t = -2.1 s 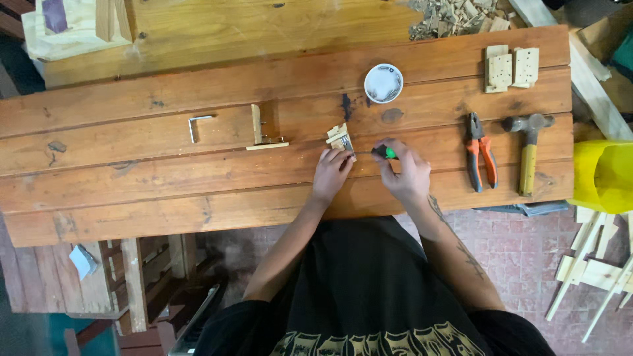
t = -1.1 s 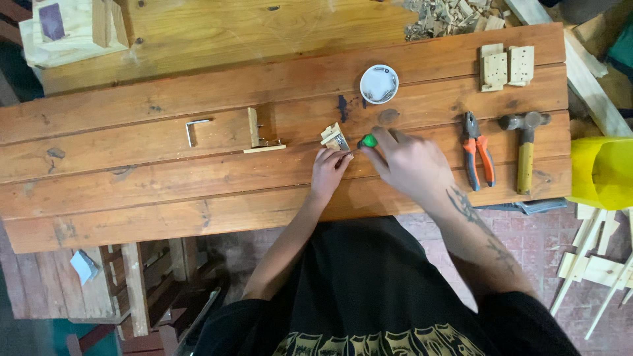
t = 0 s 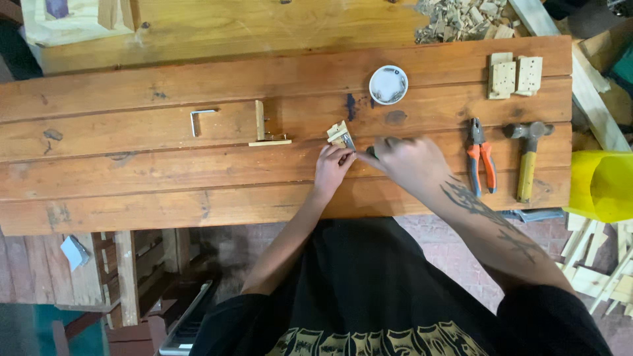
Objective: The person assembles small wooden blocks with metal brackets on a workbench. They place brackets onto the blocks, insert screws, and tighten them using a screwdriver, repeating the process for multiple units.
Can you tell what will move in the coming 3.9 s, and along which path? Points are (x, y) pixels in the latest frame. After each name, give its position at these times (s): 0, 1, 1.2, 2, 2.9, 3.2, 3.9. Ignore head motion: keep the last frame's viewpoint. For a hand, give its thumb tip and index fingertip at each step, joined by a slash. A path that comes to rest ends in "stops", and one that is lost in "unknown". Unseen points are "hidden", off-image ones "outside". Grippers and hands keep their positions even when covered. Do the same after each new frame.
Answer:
right hand: (377, 157)/(385, 156) (373, 148)/(353, 131) (383, 151)/(364, 150) (374, 149)/(362, 150) (354, 144)/(379, 149) (363, 155)/(366, 150) (376, 141)/(376, 148)

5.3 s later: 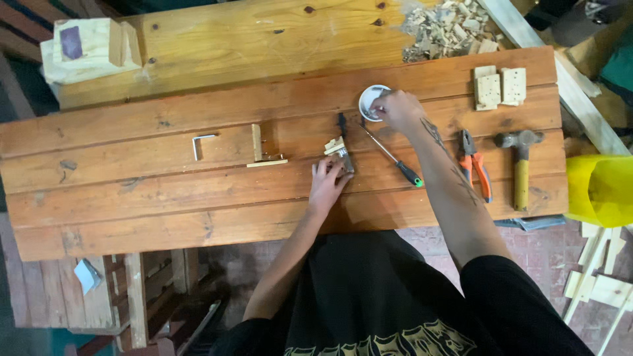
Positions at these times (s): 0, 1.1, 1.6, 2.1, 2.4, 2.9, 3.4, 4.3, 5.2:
screwdriver with green and black handle: (398, 162) (398, 162) (398, 162) (398, 164) (403, 173) (367, 159) (367, 160) (356, 157) (342, 146)
left hand: (354, 176)/(343, 162) (352, 176)/(342, 171) (342, 163)/(343, 156) stops
right hand: (378, 112)/(374, 108) (345, 157)/(360, 142) (345, 156)/(359, 146) (398, 182)/(412, 173) (404, 181)/(416, 168) (362, 161)/(372, 151) (362, 160)/(374, 152) (345, 151)/(373, 160) (360, 159)/(338, 150)

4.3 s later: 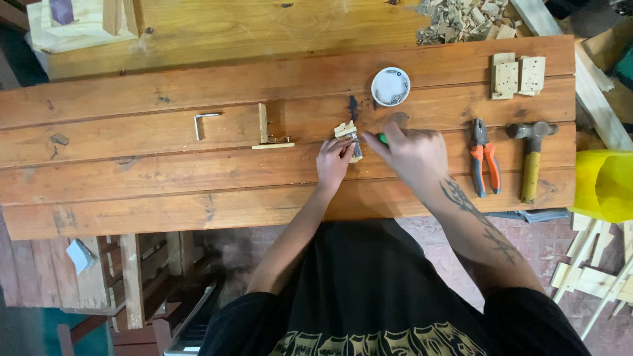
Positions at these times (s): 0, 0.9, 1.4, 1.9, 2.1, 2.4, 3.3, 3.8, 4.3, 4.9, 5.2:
screwdriver with green and black handle: (379, 138) (361, 127) hidden hidden hidden hidden (418, 152) stops
wooden blocks joined by a metal bracket: (349, 138) (349, 140) (348, 141) (348, 140) (346, 135) (349, 138) (351, 141) (361, 136) (323, 104) (262, 76) (261, 76)
left hand: (352, 145)/(353, 142) (352, 144)/(351, 144) (350, 145)/(349, 145) (348, 147)/(345, 151) (347, 148)/(346, 149) (352, 145)/(351, 144) (360, 169)/(335, 141) (356, 162)/(351, 139) (322, 127)/(318, 117) (263, 85)/(259, 82) (261, 85)/(256, 80)
right hand: (365, 132)/(394, 143) (379, 142)/(355, 132) (371, 143)/(360, 135) (354, 136)/(354, 127) (353, 134)/(361, 137) (350, 129)/(377, 143) (356, 143)/(353, 121) (381, 138)/(383, 126) (339, 108)/(342, 102) (274, 73)/(278, 70) (277, 75)/(278, 70)

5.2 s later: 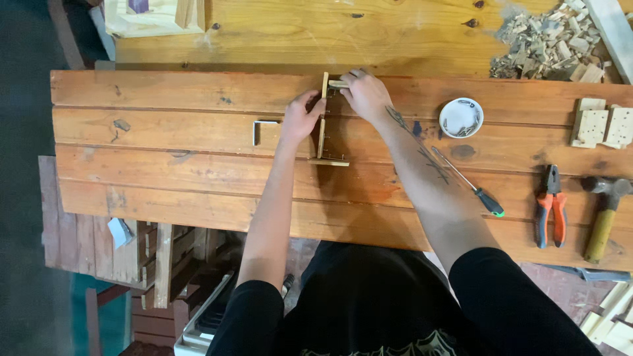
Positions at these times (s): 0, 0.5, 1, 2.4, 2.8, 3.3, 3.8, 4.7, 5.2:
small wooden block with drilled holes: (591, 126) (591, 126) (591, 126) (458, 161) (407, 179) stops
L-shaped metal bracket: (256, 124) (256, 124) (256, 124) (256, 124) (256, 124) (256, 124) (257, 122) (268, 165) (398, 184)
left hand: (326, 99)/(320, 92) (325, 98)/(321, 93) (321, 102)/(320, 100) (441, 170)/(442, 158) (396, 193)/(391, 184) (274, 165)/(256, 158) (274, 159)/(253, 147) (271, 172)/(242, 164) (389, 188)/(388, 179)
right hand: (343, 90)/(344, 85) (343, 87)/(343, 80) (345, 93)/(344, 74) (459, 184)/(476, 166) (419, 192)/(418, 174) (290, 131)/(286, 114) (275, 130)/(282, 112) (277, 156)/(276, 153) (411, 187)/(410, 180)

